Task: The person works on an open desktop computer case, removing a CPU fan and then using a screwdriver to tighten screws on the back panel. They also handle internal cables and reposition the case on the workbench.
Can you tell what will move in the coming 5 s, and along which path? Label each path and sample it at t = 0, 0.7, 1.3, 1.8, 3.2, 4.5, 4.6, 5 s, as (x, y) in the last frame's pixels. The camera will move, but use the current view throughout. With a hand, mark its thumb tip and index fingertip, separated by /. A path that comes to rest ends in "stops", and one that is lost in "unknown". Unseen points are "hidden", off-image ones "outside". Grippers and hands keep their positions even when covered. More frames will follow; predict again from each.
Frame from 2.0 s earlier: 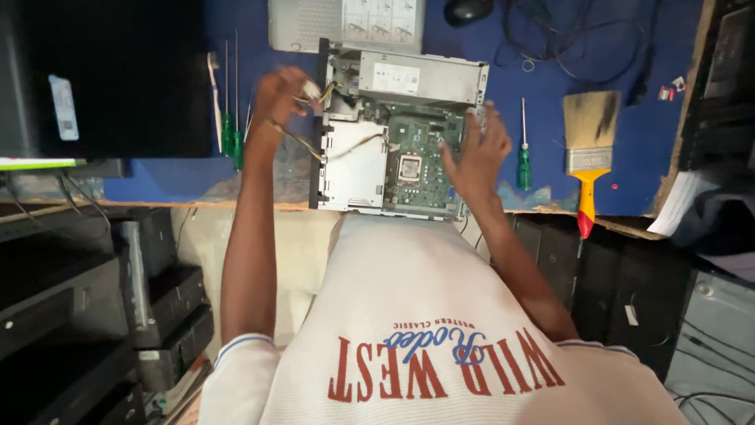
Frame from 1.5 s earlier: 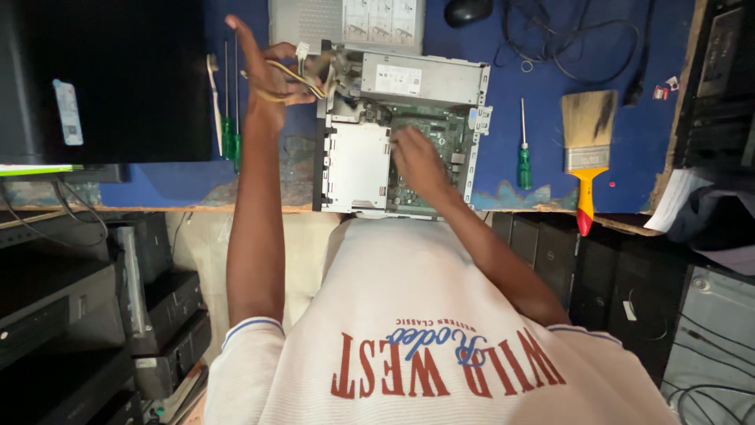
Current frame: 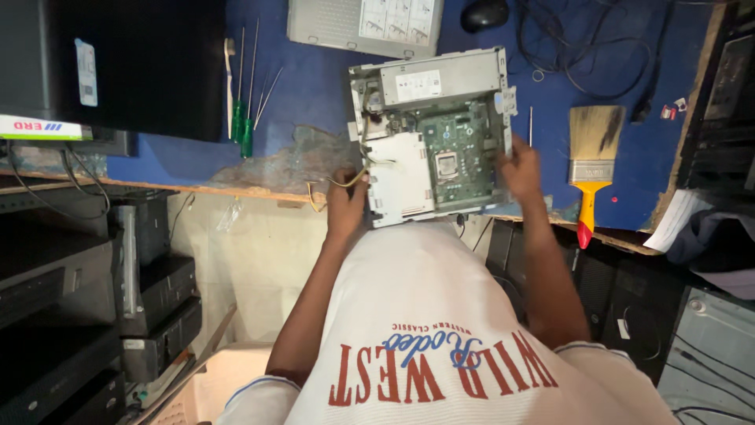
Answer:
left hand: (364, 176)/(359, 173) (329, 151)/(327, 144) (370, 121)/(349, 98) (368, 119)/(344, 93) (366, 120)/(337, 85) (370, 128)/(367, 121) (369, 129)/(366, 121) (376, 121)/(370, 118)
right hand: (503, 156)/(499, 135) (505, 148)/(504, 131) (489, 75)/(496, 69) (485, 75)/(490, 65) (485, 88)/(484, 67) (481, 84)/(483, 66) stops

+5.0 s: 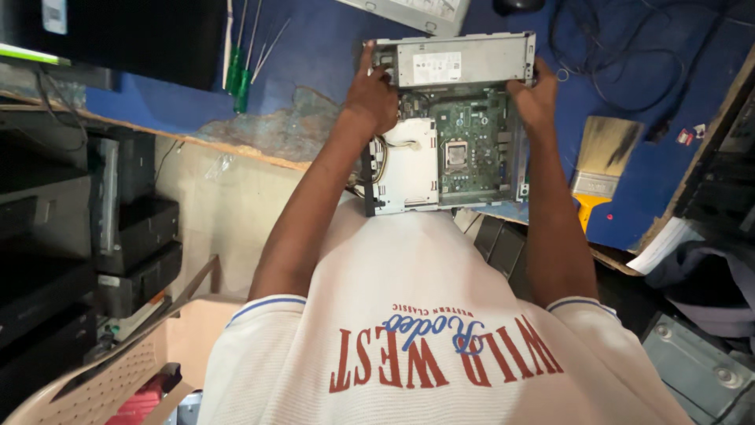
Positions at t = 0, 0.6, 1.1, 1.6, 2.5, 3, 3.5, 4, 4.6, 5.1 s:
open desktop computer case: (446, 125) (443, 130) (445, 131) (438, 133) (434, 137) (432, 137) (432, 138) (432, 143) (433, 132) (433, 132)
gray power supply unit with cables: (460, 63) (460, 63) (460, 63) (442, 76) (463, 91) (458, 96) (455, 96) (470, 92) (516, 66) (559, 8)
left hand: (391, 110)/(385, 103) (396, 112)/(390, 109) (396, 110)/(398, 92) (371, 113)/(359, 86) (378, 97)/(370, 65) (377, 98)/(371, 67) (377, 97)/(370, 67) (370, 99)/(372, 77) (316, 94)/(326, 93) (479, 203)/(483, 191)
right hand: (509, 83)/(513, 60) (509, 91)/(511, 67) (511, 91)/(513, 71) (506, 94)/(517, 65) (487, 139)/(532, 104) (489, 144)/(527, 106) (472, 140)/(501, 101) (506, 149)/(539, 108) (533, 113)/(556, 91) (554, 49)/(602, 37)

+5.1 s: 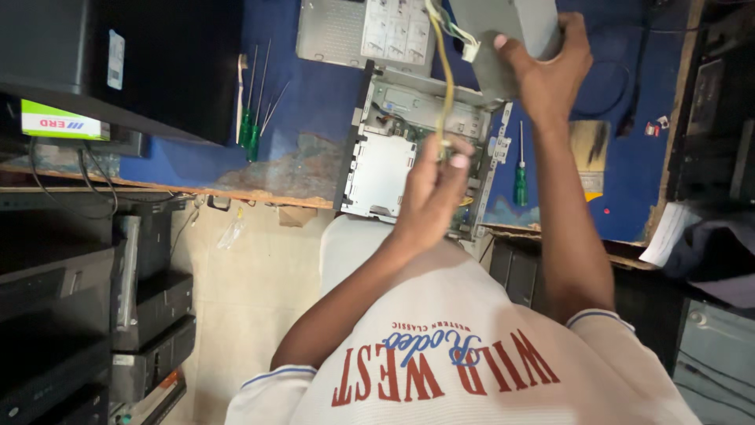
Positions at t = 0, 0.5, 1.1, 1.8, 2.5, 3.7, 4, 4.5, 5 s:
gray power supply unit with cables: (510, 29) (446, 7) outside (425, 27) (420, 43) stops
left hand: (465, 157)/(469, 153) (426, 58)/(422, 37) outside outside outside (362, 159)/(355, 138) (358, 162)/(352, 140) (356, 162)/(350, 141) (342, 172)/(345, 164)
right hand: (506, 45)/(541, 30) (447, 15)/(487, 12) outside outside/(438, 7) outside (477, 195)/(515, 175) (479, 202)/(488, 189) stops

